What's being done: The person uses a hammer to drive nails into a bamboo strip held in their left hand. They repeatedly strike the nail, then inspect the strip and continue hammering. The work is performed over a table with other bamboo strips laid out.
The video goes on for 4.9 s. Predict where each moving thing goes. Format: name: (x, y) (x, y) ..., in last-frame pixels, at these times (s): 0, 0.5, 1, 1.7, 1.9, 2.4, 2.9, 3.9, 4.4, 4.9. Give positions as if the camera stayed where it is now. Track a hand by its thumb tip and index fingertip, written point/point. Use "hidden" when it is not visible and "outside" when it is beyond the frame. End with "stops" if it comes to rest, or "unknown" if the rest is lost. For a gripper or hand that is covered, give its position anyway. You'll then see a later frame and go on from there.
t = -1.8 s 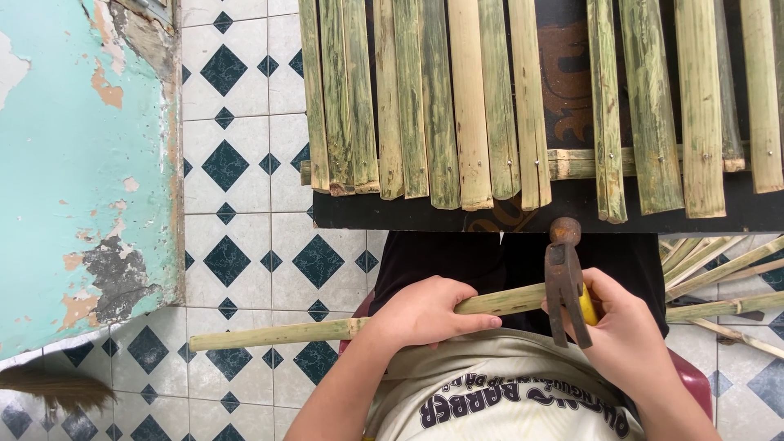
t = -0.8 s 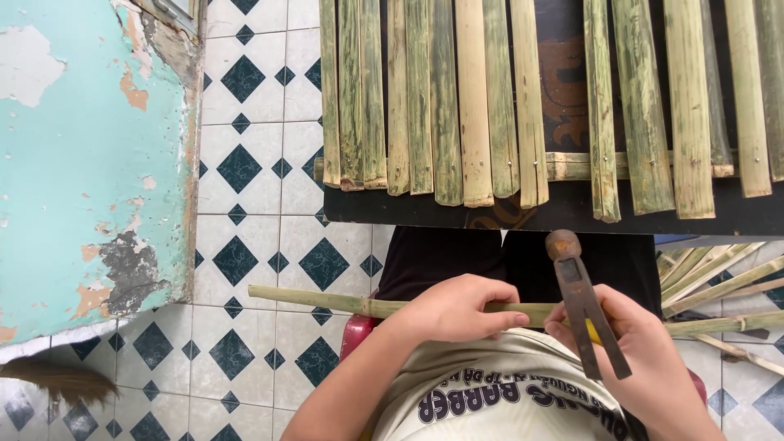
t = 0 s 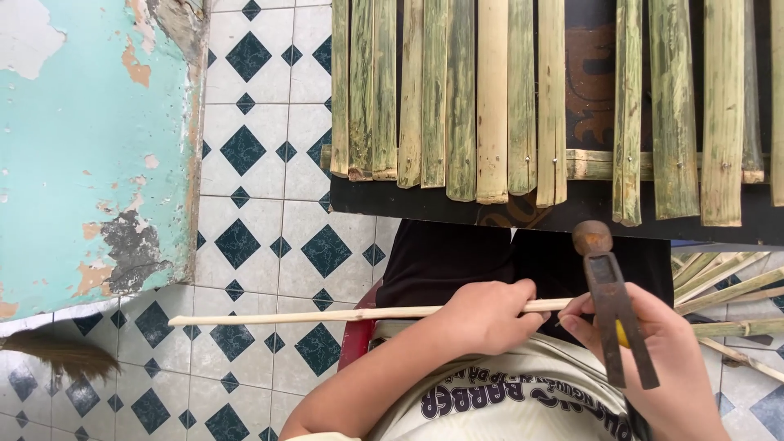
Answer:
claw hammer with yellow and black handle: (620, 333) (599, 306) (554, 303) (564, 301) (596, 268) (641, 157) (645, 118) stops
long narrow bamboo strip: (472, 310) (399, 302) (435, 307) (437, 319) (436, 319) (414, 314) (436, 307) (438, 320) (491, 351) (482, 355)
left hand: (543, 311)/(521, 313) (463, 264)/(462, 245) (504, 319)/(509, 308) (519, 312)/(509, 319) (515, 314)/(501, 328) (502, 326)/(494, 325) (493, 308)/(483, 309) (508, 322)/(519, 336) (546, 310)/(543, 323) (570, 317)/(557, 328)
right hand: (567, 323)/(575, 312) (572, 307)/(565, 291) (515, 325)/(517, 299) (536, 308)/(528, 295) (561, 281)/(564, 275) (544, 120)/(577, 115) (556, 108)/(567, 95) (556, 296)/(528, 286) (544, 292)/(517, 309) (560, 309)/(549, 316)

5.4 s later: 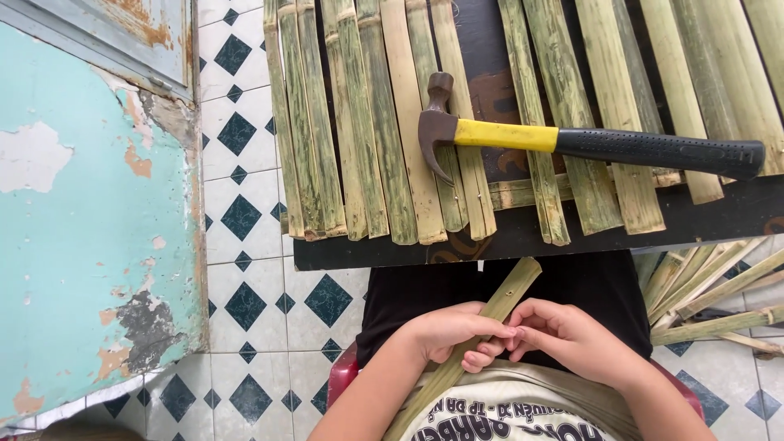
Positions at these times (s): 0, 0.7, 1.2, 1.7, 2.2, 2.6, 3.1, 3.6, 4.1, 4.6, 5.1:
long narrow bamboo strip: (439, 382) (443, 382) (439, 386) (434, 382) (464, 382) (460, 370) (459, 367) (454, 367) (446, 380) (445, 367) (438, 369)
small metal nail: hidden (511, 331) (522, 322) (552, 299) (551, 277) (543, 283) (529, 280) (529, 279) (525, 288) (555, 300) (543, 299)
left hand: (519, 331)/(506, 345) (508, 295)/(513, 331) (510, 328)/(528, 312) (507, 337)/(519, 299) (505, 360)/(511, 285) (504, 343)/(502, 280) (505, 341)/(500, 278) (502, 320)/(503, 283) (510, 291)/(529, 311) (518, 306)/(523, 313) (513, 277)/(494, 321)
right hand: (515, 329)/(507, 337) (518, 332)/(518, 334) (536, 331)/(531, 324) (564, 308)/(562, 307) (564, 287)/(557, 282) (551, 301)/(549, 298) (540, 289)/(534, 281) (536, 288)/(530, 283) (536, 304)/(526, 296) (567, 316)/(565, 307) (552, 306)/(543, 300)

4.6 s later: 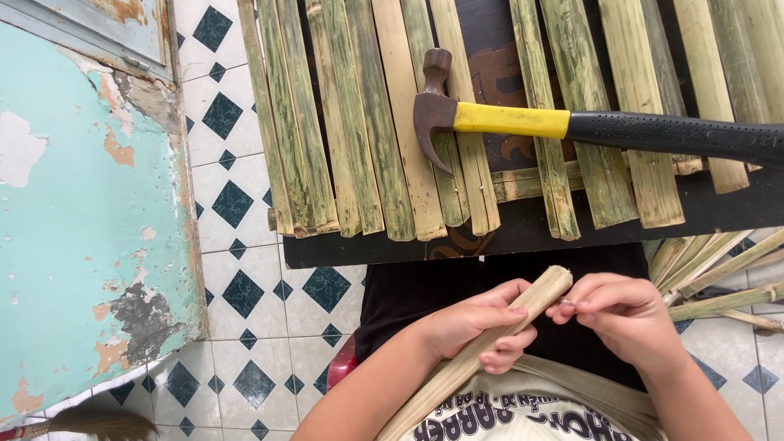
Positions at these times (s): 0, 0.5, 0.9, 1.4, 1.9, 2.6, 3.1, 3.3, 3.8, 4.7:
long narrow bamboo strip: (451, 376) (443, 378) (444, 379) (440, 379) (440, 381) (442, 380) (441, 376) (441, 377) (438, 377) (434, 382)
small metal nail: (567, 303) (554, 299) (545, 297) (546, 290) hidden hidden hidden hidden hidden hidden
left hand: (528, 310)/(533, 317) (522, 278)/(502, 325) (521, 279)/(499, 330) (509, 267)/(494, 330) (518, 272)/(498, 329) (519, 269)/(504, 324) (521, 277)/(530, 303) (521, 280)/(523, 304) (519, 278)/(523, 303) (525, 288)/(519, 316)
right hand: (581, 318)/(580, 311) (563, 306)/(554, 301) (557, 297)/(550, 295) (552, 298)/(548, 300) (538, 303)/(531, 299) (531, 305)/(524, 301) (551, 289)/(546, 282) (554, 290)/(551, 279) (544, 296)/(535, 287) (540, 308)/(544, 293)

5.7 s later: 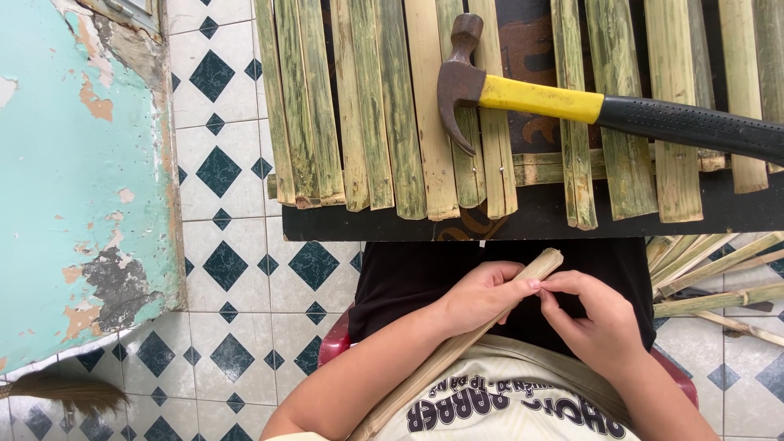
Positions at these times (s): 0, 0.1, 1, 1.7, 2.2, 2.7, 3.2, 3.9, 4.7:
long narrow bamboo strip: (434, 365) (434, 364) (434, 366) (433, 372) (420, 377) (427, 368) (427, 372) (435, 384) (424, 373)
left hand: (539, 282)/(536, 301) (538, 281)/(538, 301) (540, 283)/(529, 303) (547, 304)/(516, 312) (542, 292)/(505, 295) (541, 289)/(508, 296) (539, 287)/(504, 295) (542, 307)/(512, 327) (525, 278)/(505, 301)
right hand: (545, 295)/(542, 287) (544, 295)/(542, 287) (545, 291)/(544, 288) (537, 321)/(568, 339) (452, 378)/(436, 362) (454, 392)/(463, 395) (524, 375)/(552, 382) (576, 382)/(571, 362) (533, 302)/(533, 306)

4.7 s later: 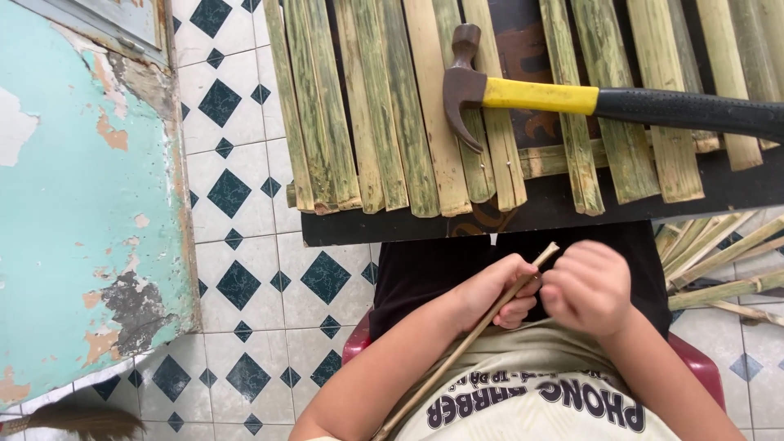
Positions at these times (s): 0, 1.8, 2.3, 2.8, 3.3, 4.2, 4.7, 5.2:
claw hammer with yellow and black handle: (597, 100) (654, 371) (640, 378) (617, 384) (617, 371) (614, 366) stops
long narrow bamboo strip: (446, 365) (294, 189) (275, 204) (261, 215) (534, 137) (645, 119) stops
left hand: (536, 266)/(519, 290) (296, 43)/(343, 33) unknown
right hand: (546, 285)/(546, 290) (640, 377)/(638, 376) (619, 379)/(628, 381) (592, 385)/(592, 385) (594, 372)/(593, 369) (593, 368)/(595, 365) stops

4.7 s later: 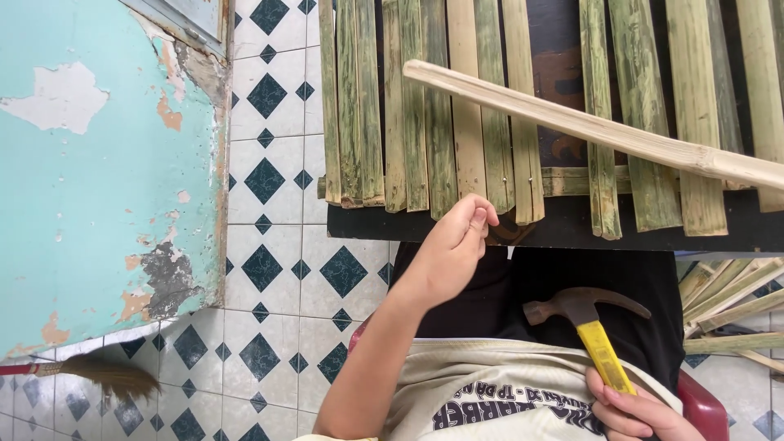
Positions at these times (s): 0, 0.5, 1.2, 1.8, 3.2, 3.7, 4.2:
claw hammer with yellow and black handle: (622, 392) (621, 390) (620, 388) (618, 385) stops
long narrow bamboo strip: (674, 152) (674, 152) (674, 152) (674, 152) (627, 160) (448, 362) (487, 373)
left hand: (480, 211)/(492, 230) (400, 226)/(397, 211) (397, 220)/(399, 211) (607, 248)/(615, 241) outside (486, 294)/(489, 310) (509, 362)/(518, 357)
right hand: (602, 388)/(603, 390) (600, 387)/(598, 386) (602, 387)/(597, 384) (598, 384)/(594, 386) (599, 377)/(595, 382) stops

